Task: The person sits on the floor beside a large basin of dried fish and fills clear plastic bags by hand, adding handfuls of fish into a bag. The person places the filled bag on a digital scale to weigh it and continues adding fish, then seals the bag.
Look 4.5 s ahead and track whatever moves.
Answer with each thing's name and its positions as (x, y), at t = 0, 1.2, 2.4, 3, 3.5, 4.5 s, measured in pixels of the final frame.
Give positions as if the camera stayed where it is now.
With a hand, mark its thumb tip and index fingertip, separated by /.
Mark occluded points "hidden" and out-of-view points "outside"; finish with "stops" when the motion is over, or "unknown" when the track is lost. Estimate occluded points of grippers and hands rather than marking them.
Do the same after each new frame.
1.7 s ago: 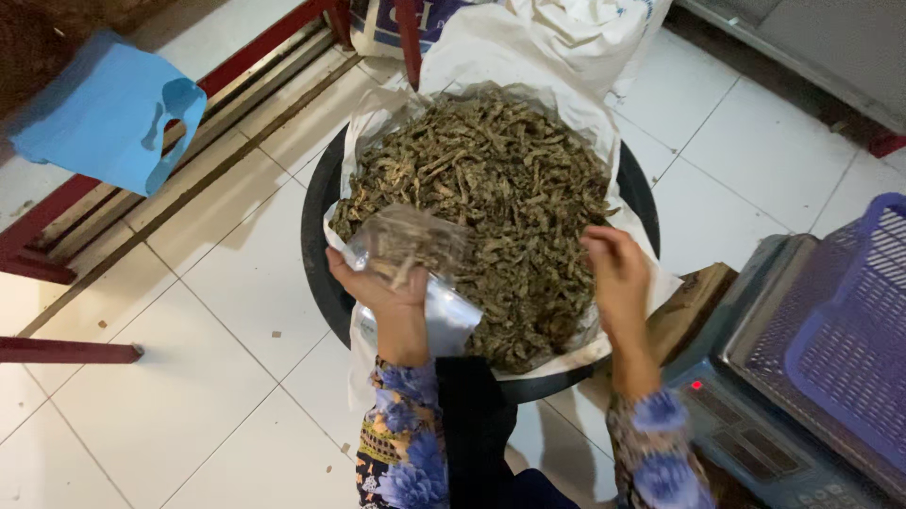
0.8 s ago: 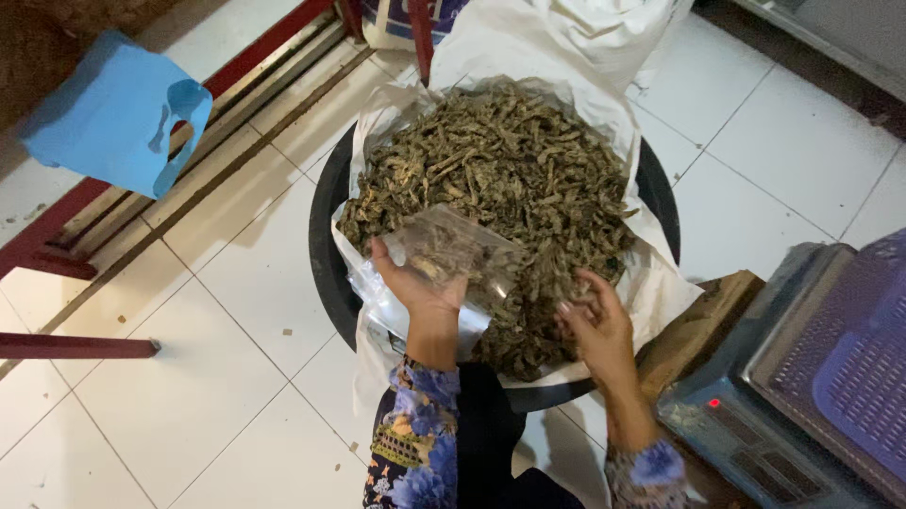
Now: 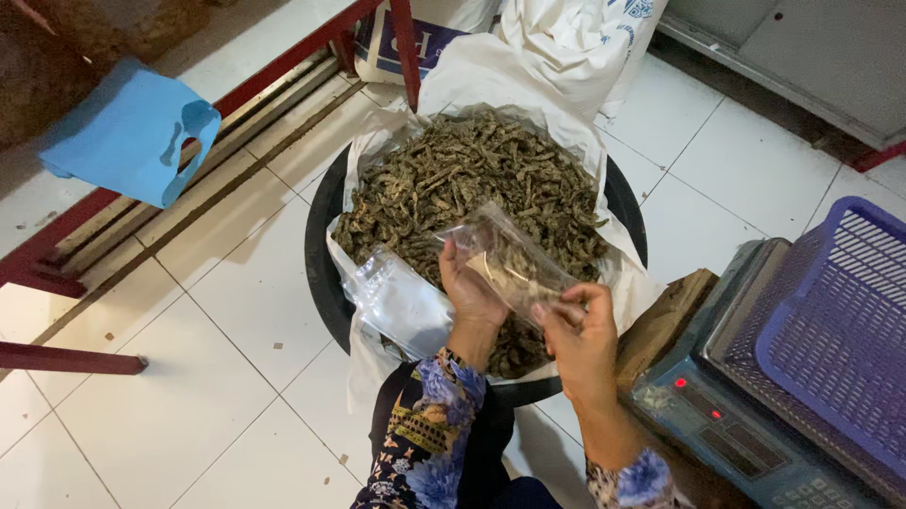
clear plastic bag: (507, 264) (536, 286) (534, 291) (520, 301) (531, 307) (444, 245)
left hand: (446, 239)/(477, 222) (480, 294)/(496, 253) (495, 267)/(512, 267) (511, 299)/(522, 272) (517, 308)/(531, 273) (391, 262)/(396, 216)
right hand: (541, 310)/(560, 297) (606, 337)/(584, 290) (596, 330)/(565, 309) (571, 358)/(530, 313) (594, 355)/(547, 324) (504, 259)/(490, 233)

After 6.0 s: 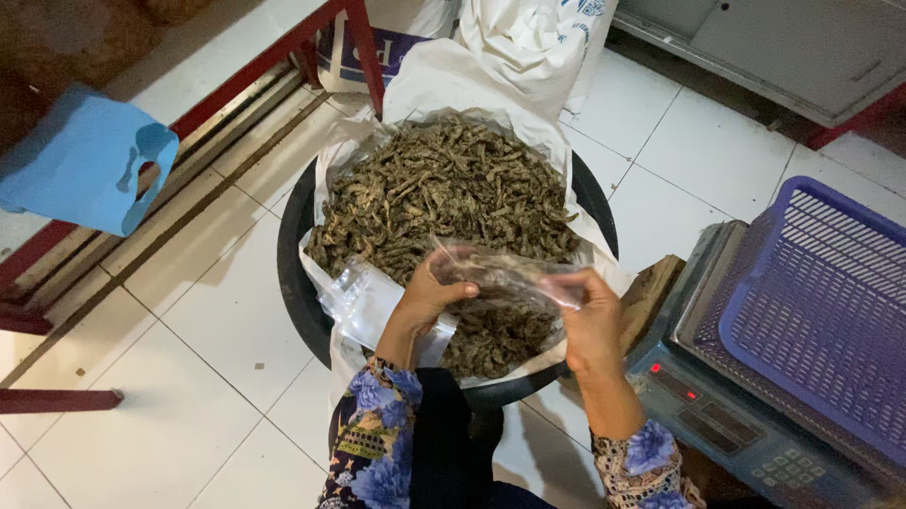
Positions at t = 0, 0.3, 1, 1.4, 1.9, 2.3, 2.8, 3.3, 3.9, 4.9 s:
clear plastic bag: (507, 277) (494, 281) (401, 225) (440, 246) (505, 271) (515, 295) (510, 301) (515, 317) (505, 297) (434, 221)
slender dried fish piece: hidden hidden hidden hidden (611, 279) (544, 287) hidden hidden hidden hidden
left hand: (476, 289)/(472, 253) (462, 269)/(466, 251) (345, 259)/(373, 229) (386, 262)/(398, 238) (461, 277)/(461, 243) (491, 300)/(494, 269) (483, 296)/(491, 276) (481, 308)/(492, 283) (469, 286)/(474, 268) (385, 243)/(396, 238)
right hand: (543, 287)/(549, 282) (527, 283)/(525, 264) (464, 269)/(455, 253) (484, 266)/(481, 247) (652, 300)/(659, 297) (587, 298)/(593, 300) (565, 307)/(570, 296) (568, 316)/(601, 271) (564, 284)/(583, 250) (488, 289)/(491, 276)

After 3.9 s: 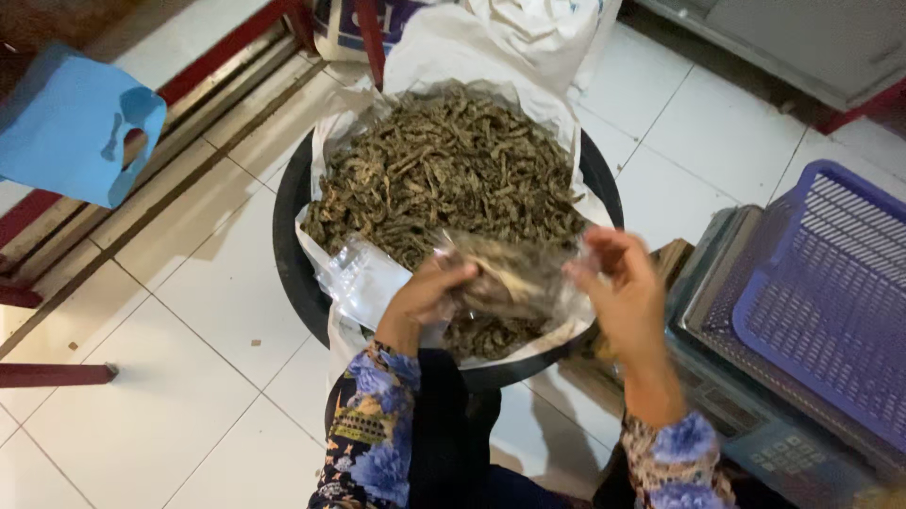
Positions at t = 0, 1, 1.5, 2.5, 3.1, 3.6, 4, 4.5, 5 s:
clear plastic bag: (510, 280) (436, 199) (505, 247) (515, 285) (531, 285) (601, 345) (851, 460) outside (887, 408)
curled dried fish piece: hidden (477, 267) (634, 222) (547, 296) hidden hidden hidden hidden hidden
left hand: (472, 268)/(477, 249) (385, 221)/(396, 216) (452, 247)/(459, 233) (489, 273)/(494, 250) (493, 270)/(502, 257) (557, 304)/(595, 339) (639, 334)/(691, 401) (693, 408)/(678, 440) (680, 448)/(659, 463)
right hand: (571, 267)/(593, 232) (490, 270)/(493, 257) (629, 252)/(652, 244) (574, 309)/(573, 289) (602, 303)/(598, 273) (672, 352)/(666, 334) outside outside outside

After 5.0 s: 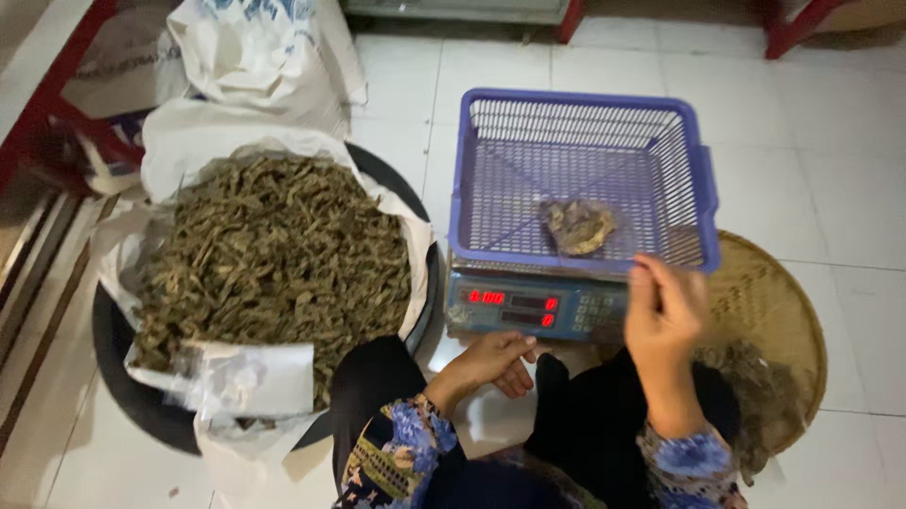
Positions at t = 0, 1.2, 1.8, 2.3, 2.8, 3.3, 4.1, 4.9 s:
clear plastic bag: (580, 226) (580, 232) (844, 348) (706, 352) hidden hidden hidden hidden
clear plastic bag: hidden hidden hidden hidden (252, 372) (252, 372) (248, 365) (286, 260)
left hand: (532, 339)/(531, 360) (527, 387)/(522, 392) (441, 363)/(448, 361) (264, 341)/(262, 341) (245, 359)/(255, 363) (329, 388)/(278, 381) (296, 369)/(291, 370) (365, 299)/(337, 310)
right hand: (639, 269)/(642, 261) (628, 223)/(636, 222) outside (728, 363)/(737, 364) (722, 348)/(727, 348) (667, 319)/(667, 315) (640, 306)/(640, 306) (410, 334)/(400, 324)

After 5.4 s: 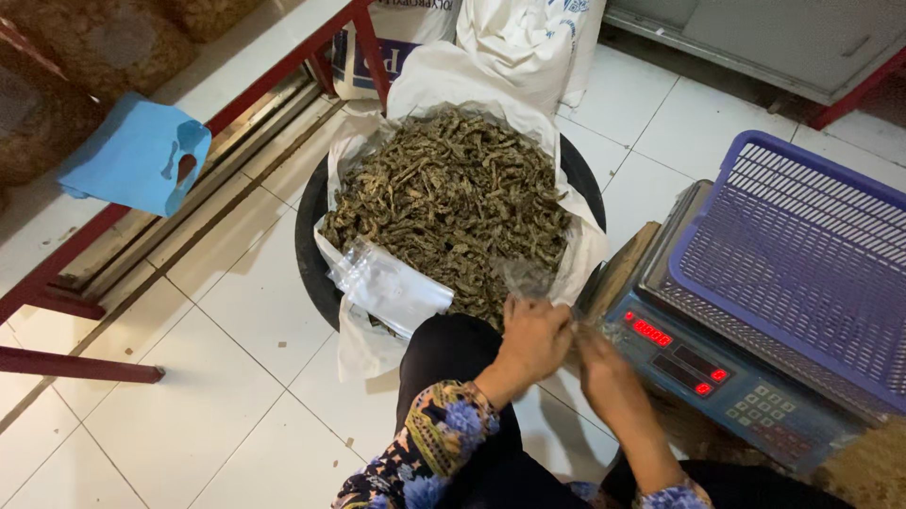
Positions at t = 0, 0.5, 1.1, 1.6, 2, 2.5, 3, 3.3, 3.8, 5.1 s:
clear plastic bag: (529, 290) (500, 302) (527, 293) (519, 294) (490, 256) (435, 231) (421, 229) (434, 227) (429, 227) (453, 247)
left hand: (573, 329)/(564, 324) (577, 348)/(578, 332) (586, 370)/(583, 358) (462, 260)/(497, 236) (474, 242)/(464, 205) (361, 206)/(394, 188) (352, 212)/(393, 200) (361, 213)/(396, 204) (364, 212)/(399, 203) (404, 230)/(457, 226)
right hand: (589, 359)/(575, 332) (568, 360)/(557, 338) (561, 362)/(559, 326) (532, 359)/(522, 316) (511, 302)/(492, 260) (549, 238)/(544, 230) (480, 259)/(490, 248) (520, 257)/(523, 249) (464, 317)/(458, 282) (485, 247)/(500, 203)

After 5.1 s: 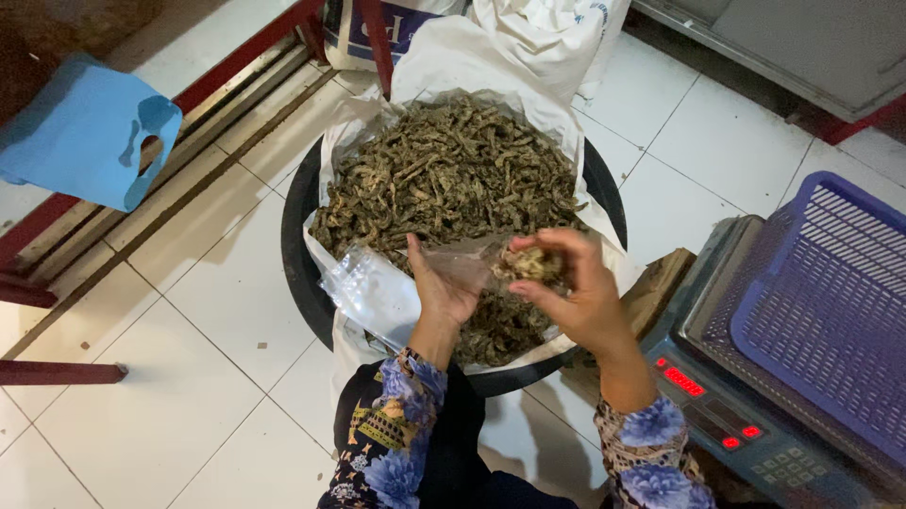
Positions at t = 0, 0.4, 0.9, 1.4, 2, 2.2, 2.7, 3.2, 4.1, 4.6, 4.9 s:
clear plastic bag: (464, 266) (466, 252) (450, 251) (454, 251) (453, 249) (452, 249) (449, 240) (489, 246) (490, 253) stops
handful of dried fish strips: hidden hidden hidden hidden hidden hidden (552, 241) (551, 255) (525, 259) (531, 248) (543, 249)
left hand: (407, 238)/(464, 233) (395, 236)/(453, 230) (379, 235)/(434, 219) (384, 233)/(439, 218) (383, 236)/(431, 221) (382, 233)/(437, 217) (377, 229)/(426, 213) (414, 221)/(438, 218) (429, 234)/(476, 228) (422, 236)/(457, 239) (423, 238)/(471, 226)
right hand: (513, 285)/(535, 237) (540, 242)/(550, 224) (457, 298)/(476, 244) (457, 294)/(469, 277) (452, 279)/(447, 253) (445, 272)/(446, 246) (546, 255)/(552, 235) (568, 267)/(564, 238) (528, 287)/(517, 242) (556, 273)/(550, 243) (554, 263)/(555, 237)

